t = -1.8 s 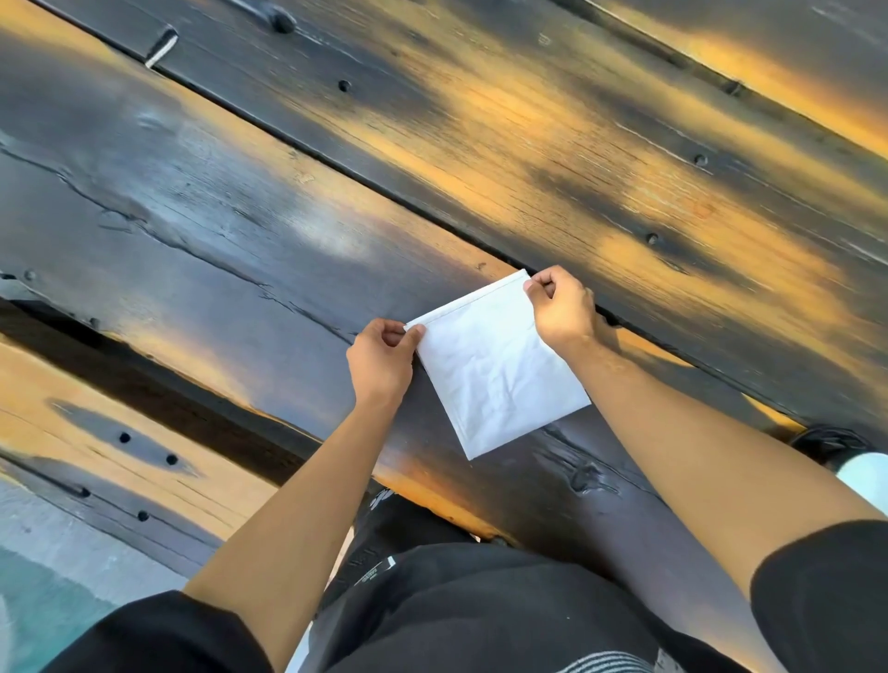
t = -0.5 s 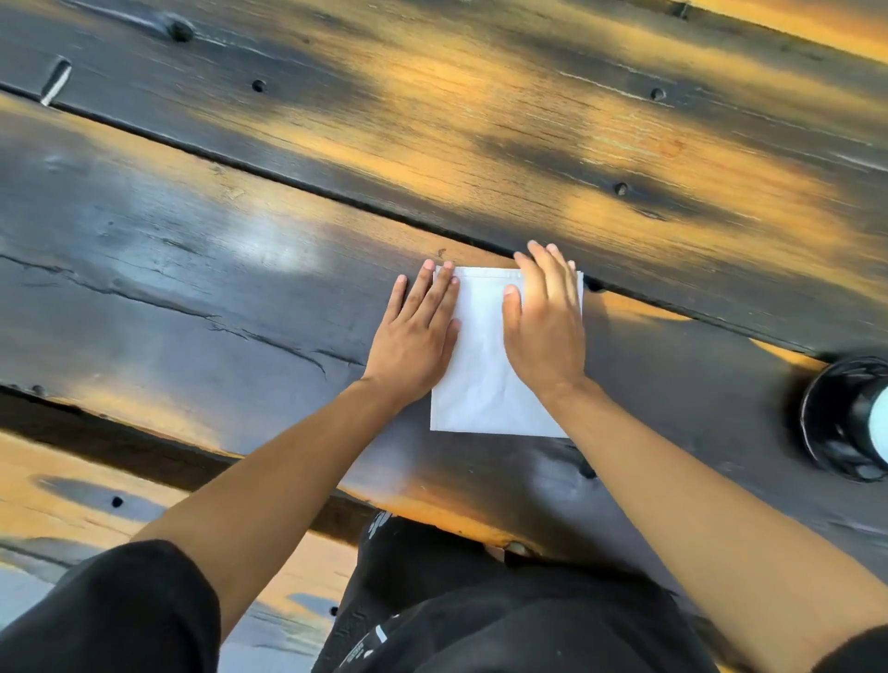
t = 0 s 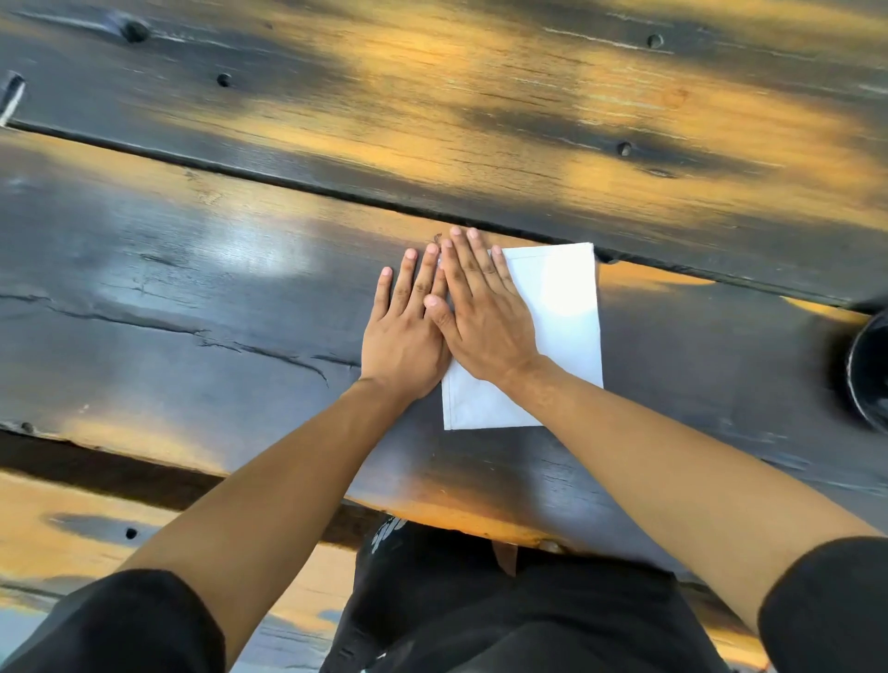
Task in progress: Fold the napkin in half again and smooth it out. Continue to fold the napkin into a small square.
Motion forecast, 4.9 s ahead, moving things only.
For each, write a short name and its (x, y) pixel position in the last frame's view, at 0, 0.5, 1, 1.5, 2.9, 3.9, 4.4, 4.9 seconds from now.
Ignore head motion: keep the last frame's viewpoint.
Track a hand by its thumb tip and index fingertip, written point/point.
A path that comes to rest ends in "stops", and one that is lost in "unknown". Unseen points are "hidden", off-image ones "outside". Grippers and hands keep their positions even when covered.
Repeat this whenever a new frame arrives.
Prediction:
left hand: (445, 315)/(434, 260) (442, 309)/(432, 260) (443, 308)/(433, 260) (441, 311)/(432, 261) (465, 391)/(447, 334) (467, 394)/(448, 335) (455, 422)/(446, 397) (451, 377)/(448, 379)
right hand: (433, 293)/(453, 242) (532, 295)/(554, 238) (461, 287)/(465, 237) (545, 282)/(564, 231) (561, 359)/(583, 307) (558, 380)/(573, 322) (594, 417)/(579, 384) (610, 374)/(590, 357)

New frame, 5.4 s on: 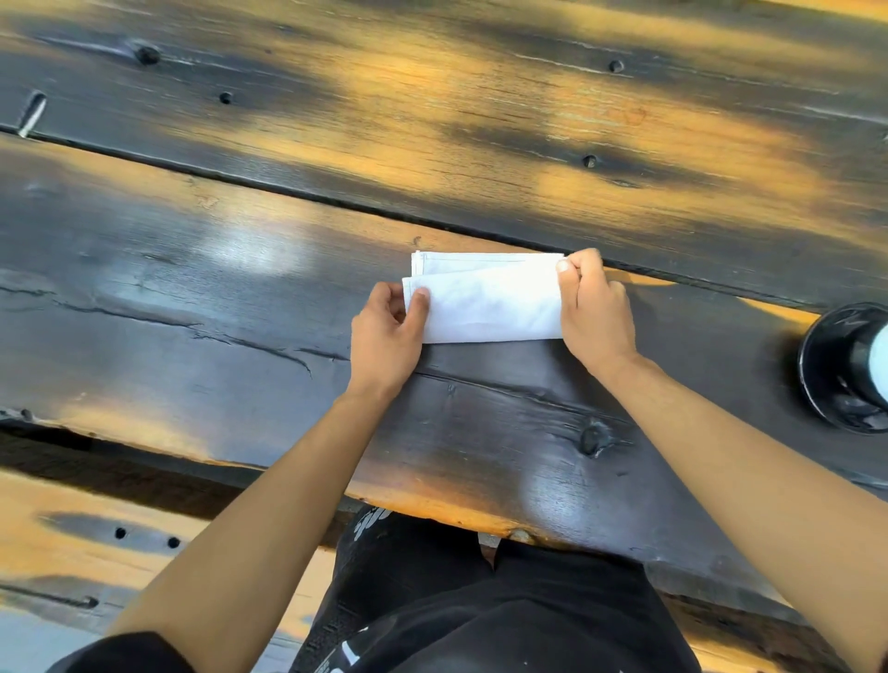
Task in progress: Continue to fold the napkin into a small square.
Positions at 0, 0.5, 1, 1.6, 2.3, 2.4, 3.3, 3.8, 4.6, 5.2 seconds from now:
white cloth napkin: (488, 298) (496, 291) (491, 293) (491, 294) (491, 294) (491, 294) (493, 293) (488, 299) (475, 348) (494, 332)
left hand: (418, 287)/(415, 304) (423, 254)/(414, 264) (423, 256)/(405, 271) (420, 289)/(423, 250) (419, 294)/(420, 253) (419, 294)/(420, 252) (422, 295)/(422, 253) (419, 306)/(415, 276) (415, 375)/(409, 368) (409, 363)/(431, 307)
right hand: (569, 263)/(567, 278) (582, 256)/(575, 272) (570, 257)/(577, 275) (454, 286)/(452, 245) (509, 300)/(533, 251) (520, 296)/(546, 250) (520, 290)/(554, 239) (515, 356)/(512, 328) (486, 413)/(476, 384) (519, 366)/(511, 345)

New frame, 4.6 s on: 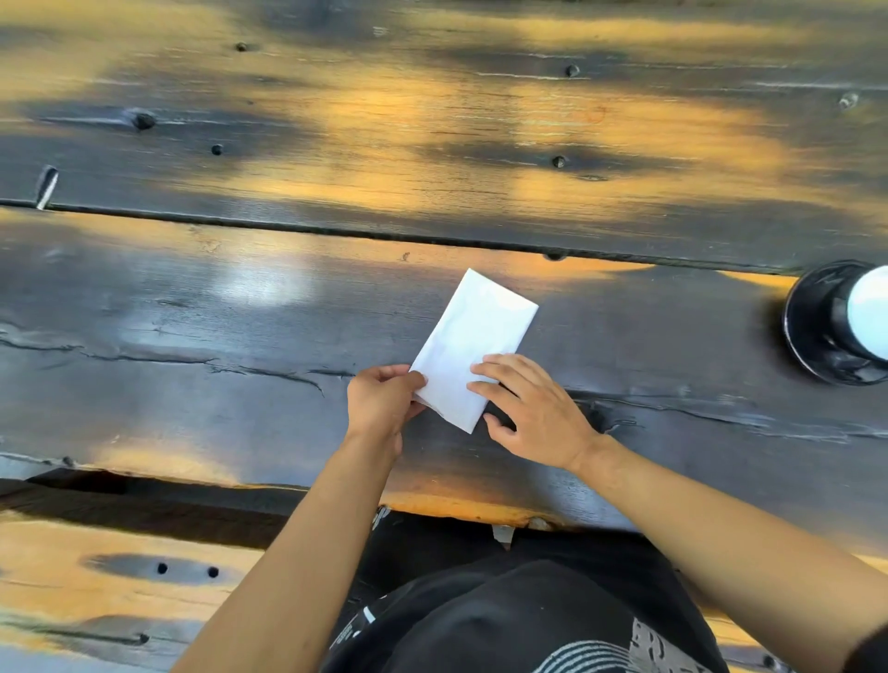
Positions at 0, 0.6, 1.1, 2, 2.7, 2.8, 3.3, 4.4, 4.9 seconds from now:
white cloth napkin: (473, 348) (489, 331) (504, 311) (506, 319) stops
left hand: (420, 380)/(413, 374) (413, 369)/(428, 314) (474, 331)/(471, 320) (472, 294)/(460, 324) (462, 300)/(442, 299) (453, 308)/(436, 288) (481, 323)/(460, 281) (474, 329)/(463, 280) (419, 323)/(397, 280)
right hand: (492, 408)/(479, 382) (516, 360)/(506, 341) (527, 333)/(524, 328) (542, 313)/(537, 304) (536, 317)/(551, 279) (543, 316)/(547, 271) (503, 309)/(517, 266) (508, 315)/(518, 267) (475, 305)/(483, 253)

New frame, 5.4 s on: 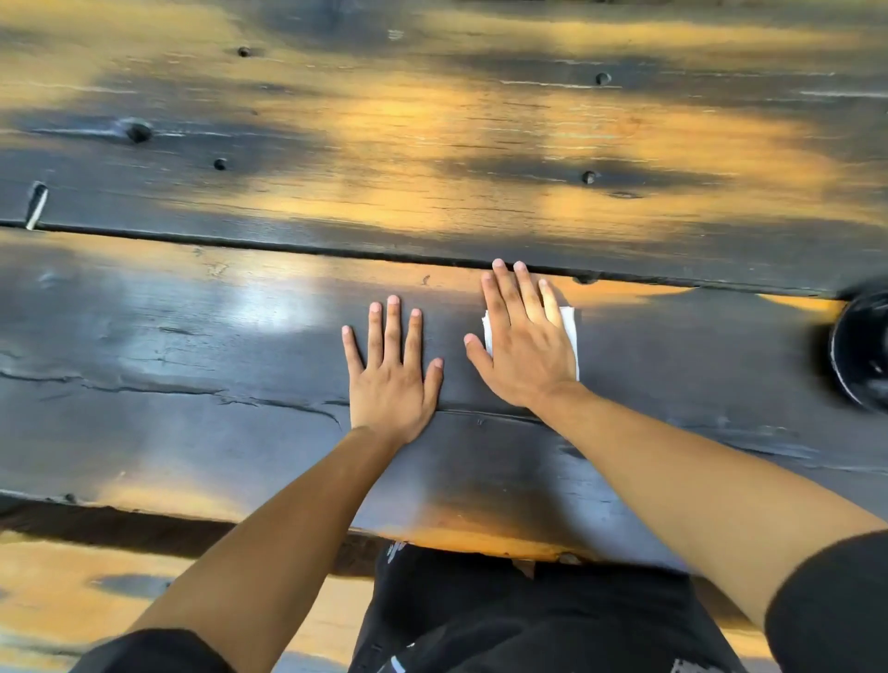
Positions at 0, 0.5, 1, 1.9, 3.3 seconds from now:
white cloth napkin: (531, 347) (529, 348) (535, 365) (691, 342) (725, 329)
left hand: (433, 357)/(408, 310) (469, 347)/(450, 339) (510, 360)/(493, 369) (671, 335)/(669, 326) (707, 337)/(698, 294)
right hand: (474, 334)/(496, 276) (575, 343)/(600, 320) (584, 360)/(584, 382) (752, 366)/(738, 352) (773, 348)/(781, 297)

